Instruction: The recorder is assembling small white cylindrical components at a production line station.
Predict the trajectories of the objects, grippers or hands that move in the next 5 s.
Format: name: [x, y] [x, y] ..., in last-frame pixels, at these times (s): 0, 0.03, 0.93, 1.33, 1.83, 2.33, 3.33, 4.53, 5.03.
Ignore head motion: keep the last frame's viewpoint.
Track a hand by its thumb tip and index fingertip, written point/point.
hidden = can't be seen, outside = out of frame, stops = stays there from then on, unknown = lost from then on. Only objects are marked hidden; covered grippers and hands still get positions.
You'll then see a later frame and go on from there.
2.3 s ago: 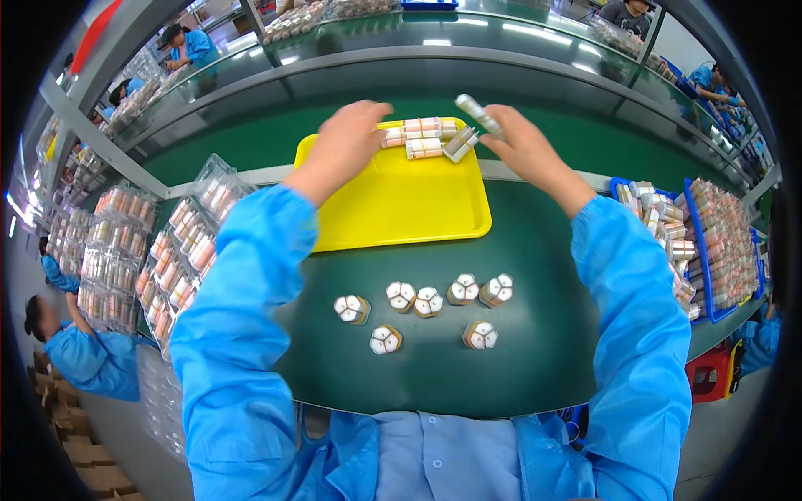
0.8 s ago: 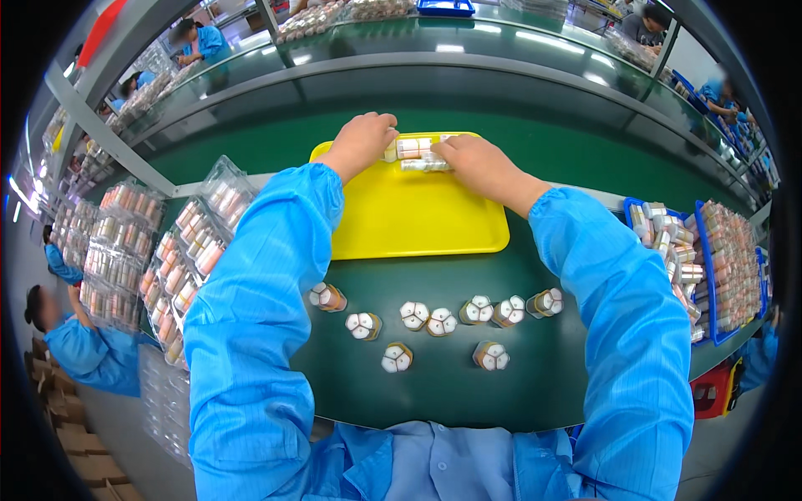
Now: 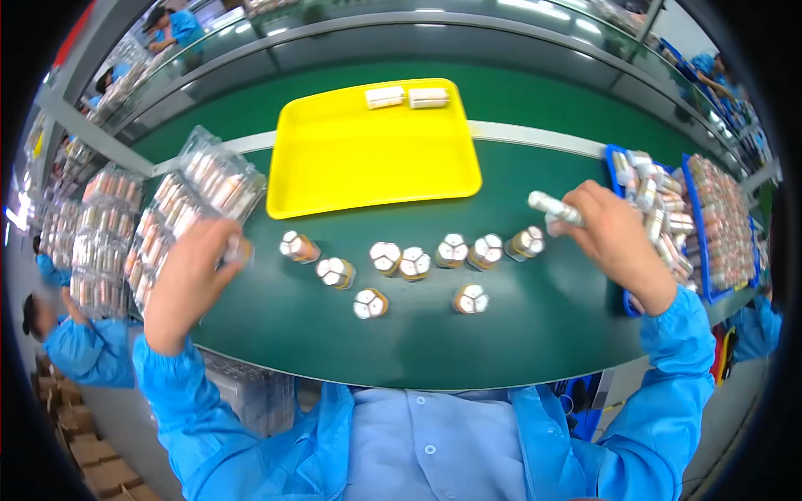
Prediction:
yellow plastic tray: [372, 148] [372, 148] [372, 148] [372, 148] [372, 148] [372, 148] [415, 66] hidden hidden
metal tool with wrapped handle: [556, 209] [558, 217] [398, 105] [413, 101] [513, 201] [552, 317] [569, 264] hidden [526, 148]
banded bundle of three tubes: [236, 250] [238, 261] [271, 300] stops
banded bundle of three tubes: [556, 225] [558, 233] [552, 254] stops
banded bundle of three tubes: [385, 96] [385, 96] [367, 97] [362, 97] [260, 327] [328, 320] stops
banded bundle of three tubes: [429, 98] [429, 98] hidden hidden [479, 161] [516, 301] stops
left hand: [239, 260]/[242, 225] [242, 277]/[244, 243] [382, 103]/[389, 86] [358, 106]/[359, 90] [261, 332]/[250, 293] [310, 325]/[302, 304] [282, 162]/[300, 151] [199, 222]/[201, 205] [153, 170]/[161, 160]
right hand: [560, 226]/[567, 209] [562, 235]/[569, 218] [429, 108]/[416, 99] [427, 105]/[416, 94] [540, 182]/[499, 157] [580, 302]/[574, 277] [563, 197]/[569, 190] unknown

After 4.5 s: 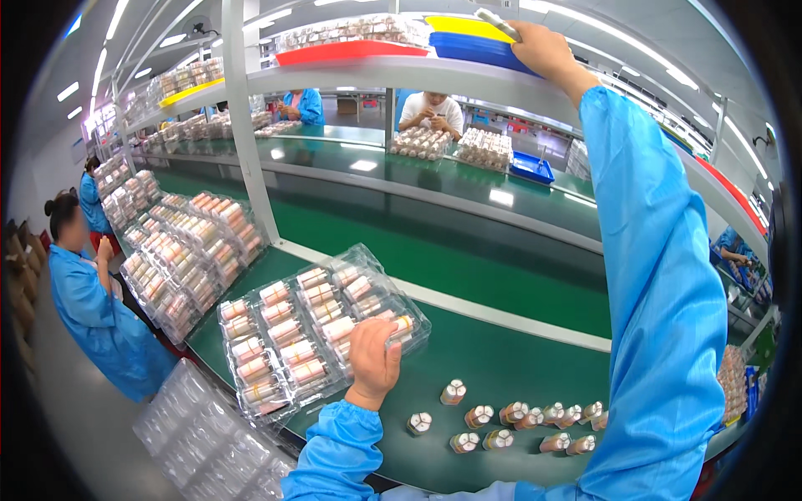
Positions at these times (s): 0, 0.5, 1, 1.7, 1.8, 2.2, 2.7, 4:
blue tray of loosely piled bundles: [669, 399] [669, 399] [667, 400] [600, 343] [571, 334] [507, 323] [506, 328] [529, 325]
metal tool with wrapped handle: [500, 25] [632, 356] [625, 465] [624, 397] [610, 378] [554, 350] [619, 480] [559, 480]
left hand: [398, 342]/[394, 327] [404, 286]/[406, 280] [633, 381]/[639, 379] [565, 369]/[551, 363] [545, 367]/[521, 362] [477, 351]/[460, 349] [424, 399]/[410, 368] [428, 352]/[453, 342]
right hand: [512, 42]/[504, 27] [657, 335]/[653, 312] [628, 474]/[641, 456] [619, 407]/[620, 397] [604, 389]/[602, 383] [554, 363]/[548, 357] [579, 480]/[586, 468] [526, 488]/[536, 474]

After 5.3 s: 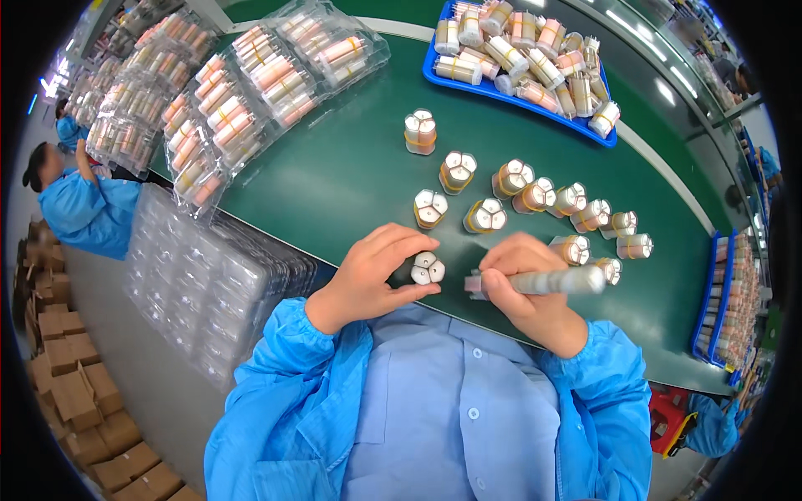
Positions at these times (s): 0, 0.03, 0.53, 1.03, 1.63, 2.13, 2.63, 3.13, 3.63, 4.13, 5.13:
metal tool with wrapped handle: [541, 283] [543, 288] [561, 324] [550, 322] [553, 317] [568, 310] [546, 309] [563, 328] [579, 312] [563, 319] [552, 315]
banded bundle of three tubes: [427, 268] [428, 271] [464, 288] [467, 291] [467, 289] [467, 288] [469, 292] [321, 200] [329, 199] stops
banded bundle of three tubes: [430, 208] [430, 208] [430, 208] [430, 208] [430, 208] [430, 208] [430, 208] [430, 208] [462, 266] [474, 288] [474, 291]
left hand: [430, 285]/[432, 242] [433, 288]/[434, 246] [465, 300]/[470, 265] [467, 303]/[474, 266] [461, 306]/[480, 252] [461, 303]/[481, 257] [468, 311]/[476, 265] [332, 206]/[298, 173] [451, 279]/[459, 237] [467, 301]/[481, 263] [467, 304]/[487, 256]
right hand: [467, 285]/[489, 277] [462, 285]/[485, 276] [504, 298]/[515, 300] [494, 290]/[510, 294] [501, 284]/[515, 289] [506, 282]/[520, 285] [494, 282]/[509, 283] [509, 297]/[522, 297] [524, 283]/[537, 289] [504, 289]/[521, 293] [498, 286]/[514, 289]

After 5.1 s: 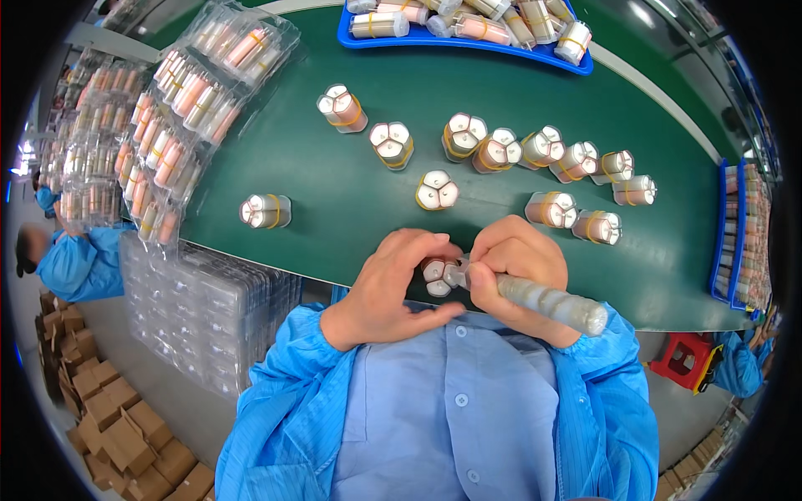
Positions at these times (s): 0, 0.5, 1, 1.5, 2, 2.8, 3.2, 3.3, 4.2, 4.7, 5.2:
metal tool with wrapped handle: [535, 297] [545, 292] [569, 300] [552, 298] [527, 314] [533, 322] [590, 287] [598, 274] [576, 290] [550, 285] [555, 288]
banded bundle of three tubes: [441, 277] [442, 276] [411, 280] [270, 237] hidden hidden hidden hidden hidden hidden hidden
banded bundle of three tubes: [436, 190] [436, 190] [436, 190] [436, 190] [436, 190] [436, 190] [436, 194] [434, 206] [457, 252] stops
left hand: [443, 286]/[448, 235] [438, 292]/[449, 241] [416, 280]/[407, 247] [290, 219]/[244, 192] [216, 52]/[214, 17] [222, 15]/[223, 15] [451, 218]/[445, 164] [449, 232]/[443, 182] [454, 266]/[469, 223] [464, 266]/[469, 210] [452, 276]/[471, 219]
right hand: [466, 269]/[484, 271] [473, 265]/[494, 270] [494, 275]/[511, 271] [486, 279]/[500, 274] [474, 284]/[486, 287] [477, 284]/[493, 281] [524, 251]/[538, 253] [530, 240]/[543, 246] [510, 254]/[521, 263] [483, 249]/[504, 255] [486, 250]/[506, 256]

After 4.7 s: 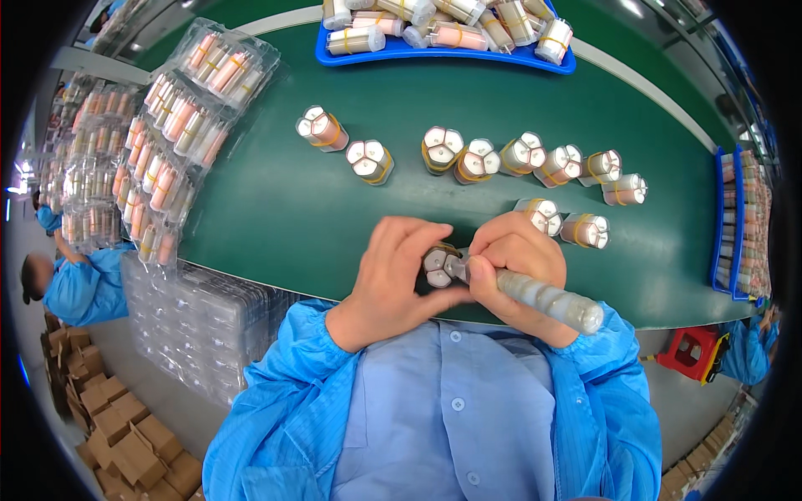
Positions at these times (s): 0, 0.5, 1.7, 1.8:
metal tool with wrapped handle: [534, 294] [540, 297] [623, 287] [614, 287]
banded bundle of three tubes: [441, 267] [438, 271] [321, 228] [321, 228]
banded bundle of three tubes: [538, 217] [538, 217] [506, 251] [496, 255]
left hand: [451, 277]/[449, 223] [440, 287]/[452, 232] [500, 261]/[515, 218] [488, 267]/[502, 225]
right hand: [465, 261]/[486, 266] [468, 263]/[487, 267] [571, 242]/[578, 255] [559, 247]/[570, 259]

